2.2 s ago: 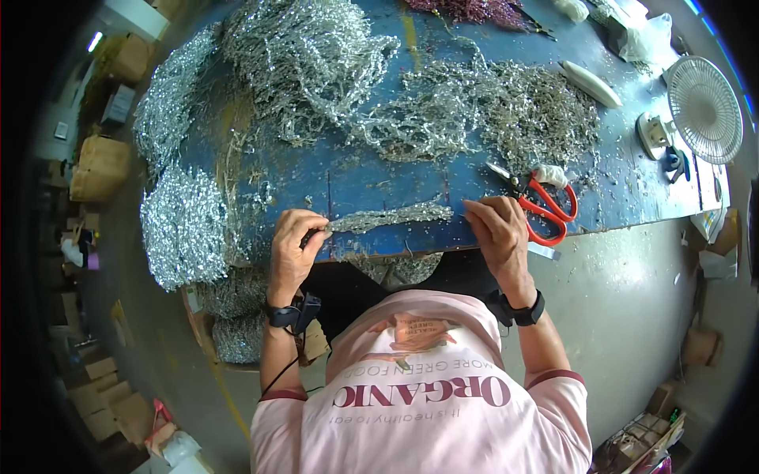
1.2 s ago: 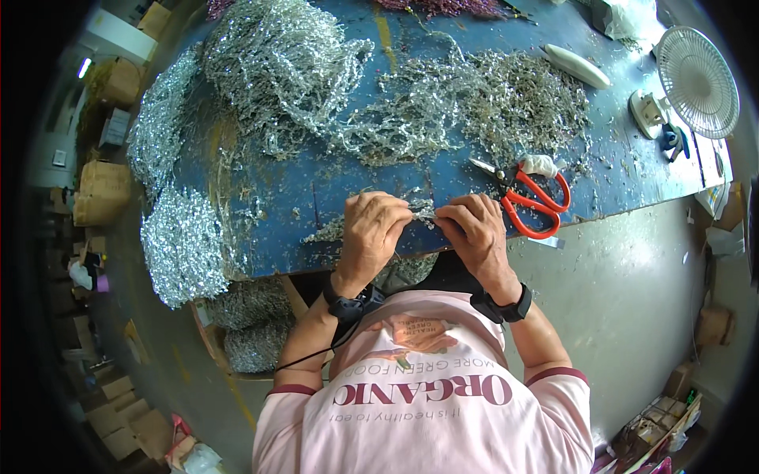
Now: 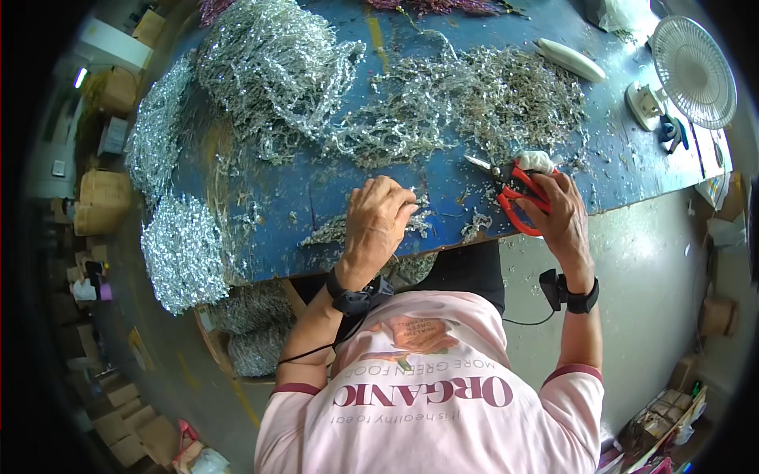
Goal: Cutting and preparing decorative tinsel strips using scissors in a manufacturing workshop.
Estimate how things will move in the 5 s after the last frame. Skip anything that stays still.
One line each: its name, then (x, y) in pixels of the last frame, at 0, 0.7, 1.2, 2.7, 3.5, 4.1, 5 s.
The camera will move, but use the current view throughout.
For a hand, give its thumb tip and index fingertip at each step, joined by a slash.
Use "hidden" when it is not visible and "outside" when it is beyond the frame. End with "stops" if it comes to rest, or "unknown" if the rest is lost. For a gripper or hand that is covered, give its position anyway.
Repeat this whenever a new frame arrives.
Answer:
red-handled scissors: (517, 192) (504, 267) (459, 265) (459, 265) (464, 269) stops
silver tinsel bundle: (401, 220) (398, 220) (400, 240) (402, 252) (400, 253) (402, 257) (405, 264)
left hand: (410, 207)/(410, 198) (403, 208)/(402, 205) (404, 220)/(398, 212) (413, 237)/(407, 228) (397, 227)/(390, 215) unknown
right hand: (526, 201)/(539, 175) (487, 298)/(499, 247) (445, 309)/(471, 252) (452, 290)/(474, 254) (449, 311)/(475, 252) (450, 312)/(471, 259) (452, 301)/(471, 267)

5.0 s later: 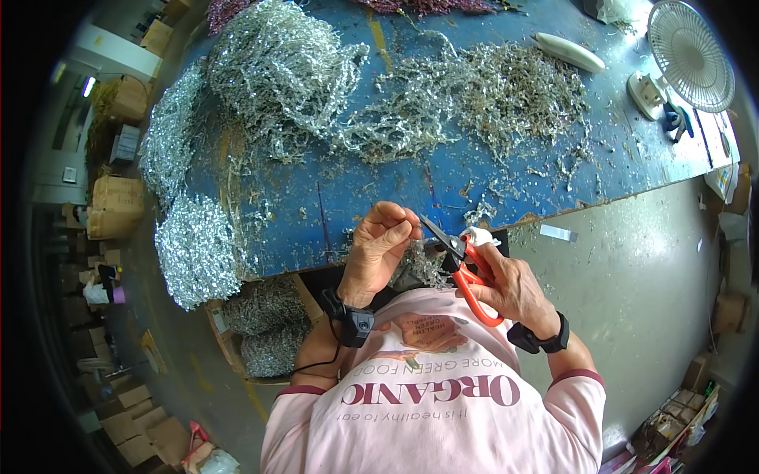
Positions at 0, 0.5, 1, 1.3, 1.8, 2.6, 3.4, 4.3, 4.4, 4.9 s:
red-handled scissors: (466, 263) (507, 248) (501, 250) (482, 259) (460, 267) (460, 267) (505, 252) (505, 249) (505, 262) (481, 254)
silver tinsel bundle: (412, 256) (397, 233) (353, 221) (411, 241) (407, 248) (411, 251) (398, 226) (384, 196) (387, 194) (261, 254)
left hand: (403, 226)/(400, 214) (394, 207)/(391, 200) (420, 207)/(423, 198) (420, 215)/(421, 208) (415, 223)/(413, 214) (422, 231)/(414, 222) (376, 208)/(381, 199) (343, 195)/(347, 175) (332, 202)/(334, 179) (195, 267)/(204, 255)
right hand: (458, 292)/(478, 260) (490, 271)/(502, 243) (485, 276)/(500, 245) (463, 296)/(495, 252) (445, 307)/(473, 251) (444, 304)/(472, 255) (487, 271)/(502, 253) (488, 271)/(499, 250) (495, 266)/(501, 238) (467, 266)/(479, 234)

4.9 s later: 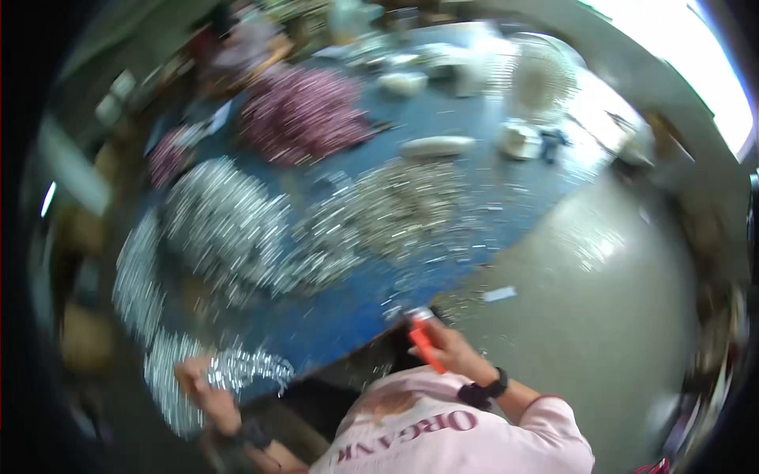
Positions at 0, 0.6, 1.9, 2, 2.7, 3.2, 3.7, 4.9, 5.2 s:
red-handled scissors: (422, 339) (480, 276) (442, 261) stops
silver tinsel bundle: (247, 367) (144, 411) hidden hidden hidden hidden hidden hidden hidden
silver tinsel bundle: (318, 261) (318, 261) (213, 234) (220, 247) (336, 314) (334, 320) (330, 323) (333, 333) (334, 332)
left hand: (196, 378)/(200, 372) (113, 388)/(106, 380) (202, 228)/(196, 219) (202, 231)/(197, 219) (291, 305)/(283, 298) (278, 328)/(272, 321) (291, 348)/(285, 341) (289, 357)/(289, 352) (291, 355)/(289, 350)
right hand: (413, 351)/(416, 324) (475, 279)/(468, 246) (447, 273)/(450, 242) (448, 273)/(452, 243) (372, 323)/(359, 309) (388, 318)/(389, 311) (390, 306)/(373, 293) (384, 315)/(378, 305) (388, 315)/(382, 304)

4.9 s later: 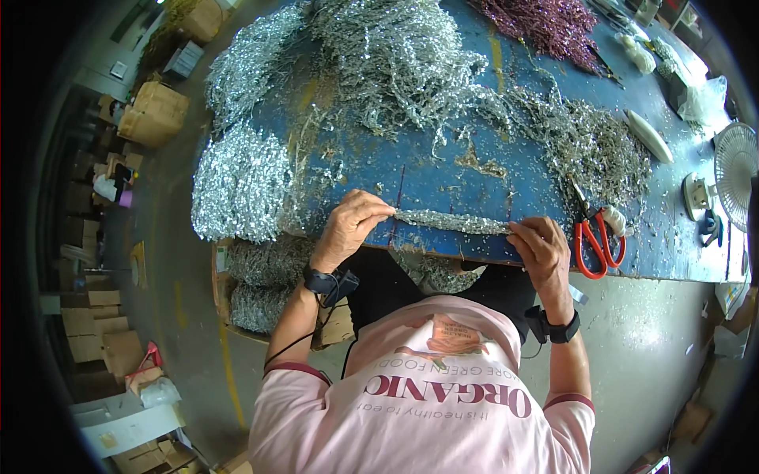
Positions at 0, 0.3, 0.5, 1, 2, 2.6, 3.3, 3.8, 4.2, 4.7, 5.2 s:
red-handled scissors: (594, 232) (594, 232) (594, 232) (589, 233) (549, 296) (523, 300) (518, 294) (513, 297) (512, 295) (506, 302) (506, 302)
silver tinsel bundle: (453, 222) (455, 222) (460, 222) (484, 226) (495, 228) (516, 254) (513, 254) (509, 264) (493, 260) (487, 265) (487, 268)
left hand: (384, 216)/(389, 211) (388, 215)/(391, 210) (383, 216)/(385, 212) (457, 236)/(466, 208) (505, 218)/(503, 227) (521, 248)/(517, 260) (522, 244)/(507, 258) (518, 260)/(509, 271) (507, 242)/(507, 252) (494, 253)/(503, 237) (494, 260)/(504, 236)
right hand: (515, 239)/(518, 225) (519, 241)/(522, 227) (527, 242)/(532, 225) (602, 244)/(620, 226) (531, 323)/(546, 284) (498, 333)/(536, 280) (504, 309)/(522, 290) (498, 311)/(519, 293) (502, 310)/(513, 299) (494, 321)/(507, 292) (493, 316)/(500, 289)

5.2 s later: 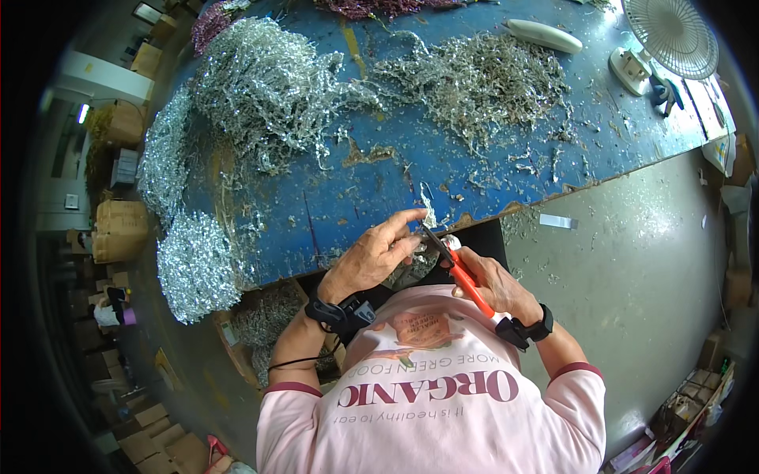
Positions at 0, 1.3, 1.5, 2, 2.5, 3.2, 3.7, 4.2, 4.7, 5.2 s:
red-handled scissors: (460, 273) (475, 238) (472, 243) (477, 240) (477, 236) (509, 226) (539, 262) (495, 206) (497, 153) (498, 155)
silver tinsel bundle: (413, 251) (422, 250) (417, 254) (421, 249) (416, 255) (437, 258) (464, 295) (380, 272) (315, 233) (360, 235)
left hand: (418, 240)/(423, 212) (428, 239)/(424, 222) (413, 224)/(410, 210) (430, 249)/(425, 228) (430, 253)/(417, 227) (434, 276)/(427, 214) (450, 257)/(469, 265) (367, 289)/(369, 266) (261, 253)/(262, 235) (306, 244)/(300, 225)
right hand: (448, 293)/(450, 262) (441, 255)/(456, 228) (441, 259)/(454, 233) (441, 257)/(454, 231) (440, 256)/(455, 226) (471, 239)/(481, 212) (500, 309)/(503, 262) (488, 223)/(499, 193) (496, 166)/(499, 128) (396, 250)/(372, 199)

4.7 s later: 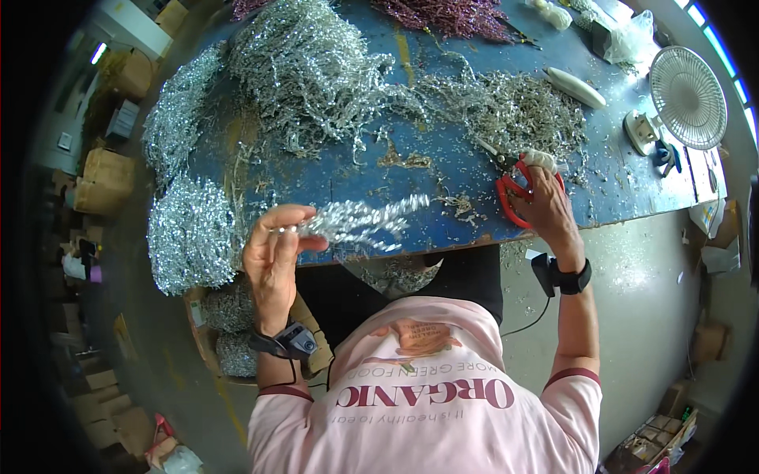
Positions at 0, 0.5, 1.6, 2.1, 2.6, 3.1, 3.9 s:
silver tinsel bundle: (353, 222) (394, 233) (388, 229) (392, 228) (380, 226) (203, 270) hidden
left hand: (291, 231)/(295, 213) (345, 231)/(342, 210) (333, 242)/(330, 233) (326, 244)/(325, 234) (325, 240)/(321, 233) (145, 262)/(138, 237) unknown
right hand: (514, 195)/(524, 161) (417, 255)/(408, 201) (448, 232)/(446, 211) (458, 226)/(455, 203) (450, 220)/(448, 209) (481, 226)/(479, 215) unknown

